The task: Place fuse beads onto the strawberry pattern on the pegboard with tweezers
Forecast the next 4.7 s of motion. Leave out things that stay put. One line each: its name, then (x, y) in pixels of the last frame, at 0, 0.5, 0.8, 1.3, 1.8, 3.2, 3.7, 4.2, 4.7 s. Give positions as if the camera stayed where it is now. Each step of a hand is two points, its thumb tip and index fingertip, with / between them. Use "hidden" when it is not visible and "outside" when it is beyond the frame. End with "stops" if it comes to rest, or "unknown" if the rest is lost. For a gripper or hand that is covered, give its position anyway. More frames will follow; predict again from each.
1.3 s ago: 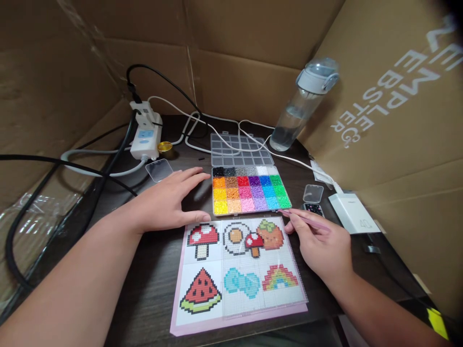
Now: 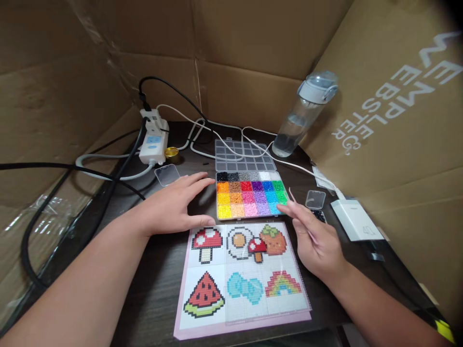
pink tweezers: (302, 216) (292, 229) (290, 228) (304, 232) (302, 224) (251, 244) (248, 244) (245, 245) (263, 210)
left hand: (213, 222)/(214, 180) (212, 224)/(212, 181) (212, 224)/(213, 181) (217, 220)/(220, 181) (237, 243)/(248, 197) (199, 173)/(193, 208) (205, 173)/(196, 209) (208, 175)/(194, 210) (203, 176)/(186, 208)
right hand: (294, 223)/(287, 203) (290, 232)/(274, 217) (290, 232)/(277, 216) (301, 233)/(289, 217) (287, 227)/(283, 226) (238, 250)/(228, 252) (235, 250)/(226, 253) (233, 249)/(223, 253) (248, 212)/(242, 212)

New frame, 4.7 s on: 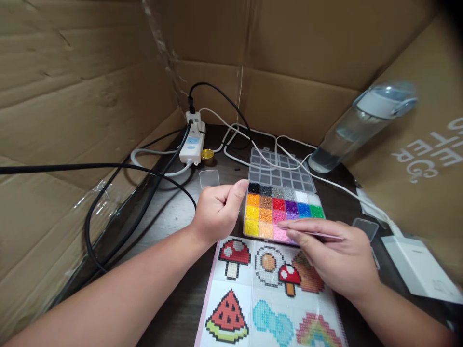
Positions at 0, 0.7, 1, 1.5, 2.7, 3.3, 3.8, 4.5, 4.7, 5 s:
pink tweezers: (309, 231) (335, 201) (338, 200) (339, 200) (311, 203) (261, 207) stops
right hand: (288, 229)/(282, 228) (318, 196)/(318, 196) (320, 193)/(321, 195) (321, 192)/(322, 193) (286, 200)/(287, 198) (246, 206)/(247, 207) stops

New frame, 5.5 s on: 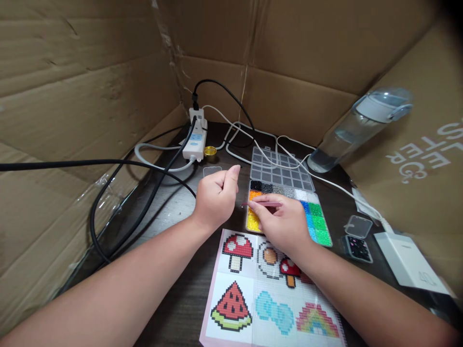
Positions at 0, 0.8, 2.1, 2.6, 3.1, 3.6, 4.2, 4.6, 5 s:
pink tweezers: (263, 203) (263, 202) (244, 189) (267, 192) (326, 256) (299, 264) (292, 263) (291, 263) (299, 257)
left hand: (239, 167)/(234, 196) (237, 166)/(233, 195) (217, 151)/(217, 182) (220, 153)/(220, 184) (225, 157)/(224, 188) (230, 159)/(228, 191) (234, 161)/(229, 192) stops
right hand: (250, 202)/(248, 204) (250, 199)/(249, 201) (230, 190)/(232, 191) (249, 193)/(250, 195) (300, 254)/(295, 251) (278, 262)/(272, 263) (273, 264)/(266, 262) (272, 265)/(266, 265) (277, 258)/(271, 258)

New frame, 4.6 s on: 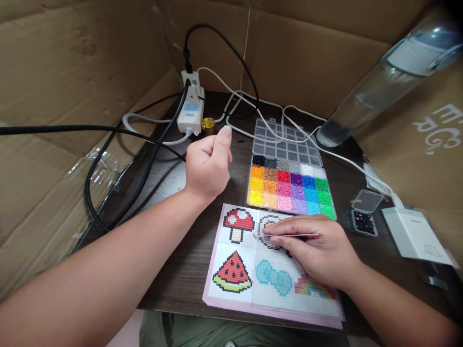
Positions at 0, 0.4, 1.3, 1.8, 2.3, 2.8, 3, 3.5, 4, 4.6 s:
pink tweezers: (291, 234) (299, 229) (263, 174) (253, 169) (253, 168) (256, 167) (259, 167) (310, 225) (308, 236) (302, 234)
left hand: (231, 125)/(227, 165) (230, 125)/(226, 164) (198, 109)/(214, 155) (197, 111)/(216, 156) (198, 111)/(217, 156) (202, 114)/(216, 156) (203, 113)/(216, 156) (206, 114)/(218, 156) (206, 112)/(218, 157) (211, 114)/(220, 157)
right hand: (271, 236)/(265, 236) (276, 230)/(270, 230) (247, 176)/(244, 177) (237, 171)/(236, 172) (236, 170)/(236, 170) (238, 170)/(237, 170) (242, 168)/(242, 169) (281, 227)/(276, 227) (286, 241)/(279, 240) (282, 239)/(273, 236)

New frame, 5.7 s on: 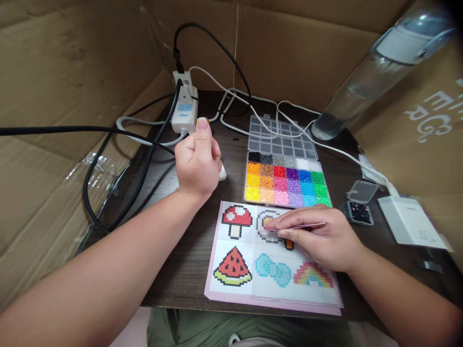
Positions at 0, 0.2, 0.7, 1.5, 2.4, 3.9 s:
pink tweezers: (297, 226) (296, 226) (296, 225) (296, 224) (296, 224) (236, 156)
left hand: (202, 114)/(214, 157) (202, 115)/(214, 157) (202, 114)/(215, 157) (198, 114)/(213, 157) (199, 113)/(215, 157) (167, 102)/(197, 151)
right hand: (277, 231)/(269, 230) (276, 232)/(269, 230) (277, 231)/(269, 230) (275, 229)/(268, 229) (277, 229)/(270, 229) (226, 155)/(224, 159)

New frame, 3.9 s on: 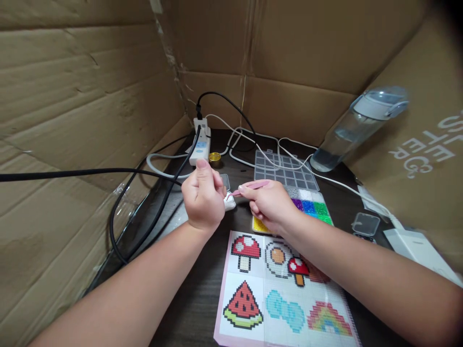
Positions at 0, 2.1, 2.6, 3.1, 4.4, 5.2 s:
pink tweezers: (247, 188) (371, 259) (363, 251) (350, 260) (349, 260) (369, 255)
right hand: (238, 187)/(237, 191) (349, 260)/(339, 256) (354, 252)/(345, 245) (337, 262)/(329, 258) (338, 263)/(328, 263) (355, 254)/(343, 253)

